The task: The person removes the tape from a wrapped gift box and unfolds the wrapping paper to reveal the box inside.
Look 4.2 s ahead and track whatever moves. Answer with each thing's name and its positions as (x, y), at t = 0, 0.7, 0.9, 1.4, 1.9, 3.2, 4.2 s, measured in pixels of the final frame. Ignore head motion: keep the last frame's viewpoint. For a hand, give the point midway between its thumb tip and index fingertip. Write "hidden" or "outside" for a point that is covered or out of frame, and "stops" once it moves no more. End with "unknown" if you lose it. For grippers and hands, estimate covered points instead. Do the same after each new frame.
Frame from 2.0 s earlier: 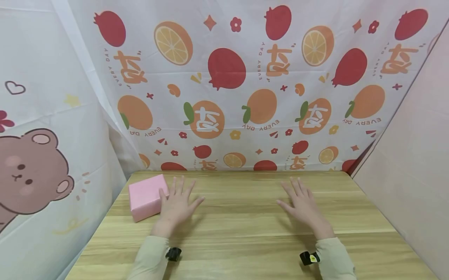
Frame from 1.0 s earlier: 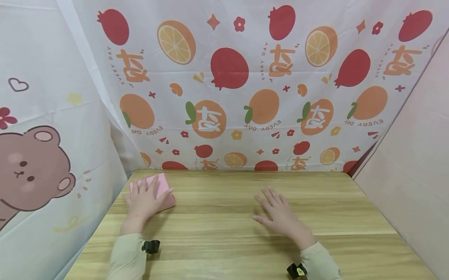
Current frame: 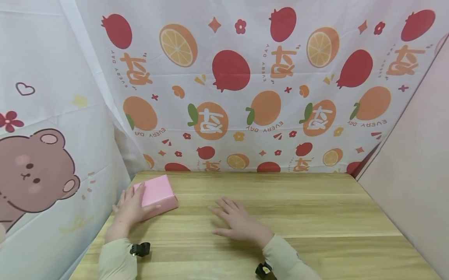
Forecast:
gift box wrapped in pink paper: (156, 196) (156, 196) (156, 196) (157, 195) (159, 195) (179, 195) (194, 197)
left hand: (139, 193) (134, 196) (133, 197) (134, 197) (137, 196) (159, 195) (175, 198)
right hand: (199, 221) (167, 211) (163, 208) unknown

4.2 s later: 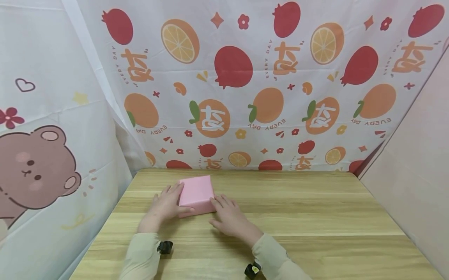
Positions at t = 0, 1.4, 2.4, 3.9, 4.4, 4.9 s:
gift box wrapped in pink paper: (196, 195) (230, 202) (253, 205) (251, 206) (251, 204) (252, 199)
left hand: (176, 196) (209, 204) (228, 209) (223, 195) (225, 193) (226, 187)
right hand: (198, 210) (234, 217) (257, 222) (254, 195) (251, 194) (255, 188)

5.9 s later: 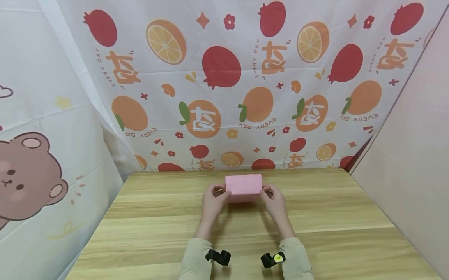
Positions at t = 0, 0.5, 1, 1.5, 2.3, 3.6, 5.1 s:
gift box wrapped in pink paper: (243, 189) (243, 193) (243, 196) (244, 201) stops
right hand: (249, 191) (250, 196) (251, 194) (250, 201) (245, 191) (244, 191) (260, 192)

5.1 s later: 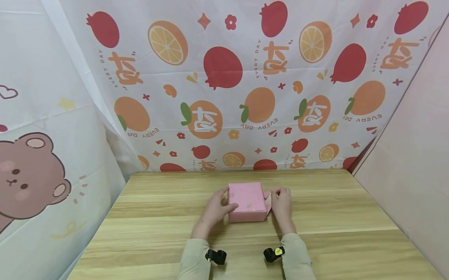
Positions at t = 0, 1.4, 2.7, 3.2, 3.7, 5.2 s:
right hand: (262, 193) (250, 189) (248, 190) (243, 192) (245, 195) (255, 197)

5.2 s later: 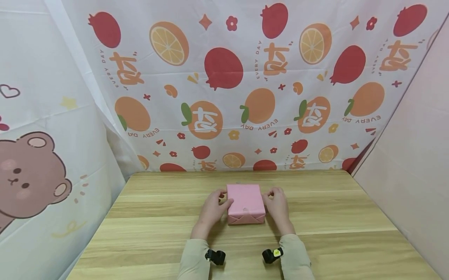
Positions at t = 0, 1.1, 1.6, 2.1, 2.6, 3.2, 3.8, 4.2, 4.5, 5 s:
right hand: (255, 197) (254, 193) (252, 194) (249, 193) (245, 190) (246, 191) (247, 195) (249, 194) stops

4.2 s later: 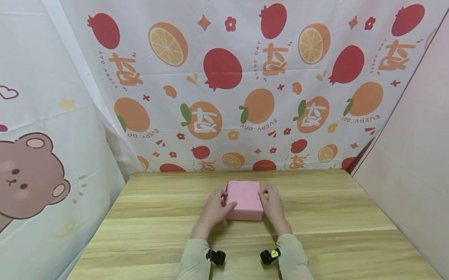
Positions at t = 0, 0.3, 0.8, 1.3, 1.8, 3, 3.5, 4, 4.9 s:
left hand: (220, 201) (220, 201) (220, 200) (221, 200) (223, 201) (226, 189) (227, 182) (228, 182) (225, 216)
right hand: (248, 194) (250, 194) (252, 194) (259, 194) (262, 193) (249, 185) (244, 181) (243, 181) (253, 212)

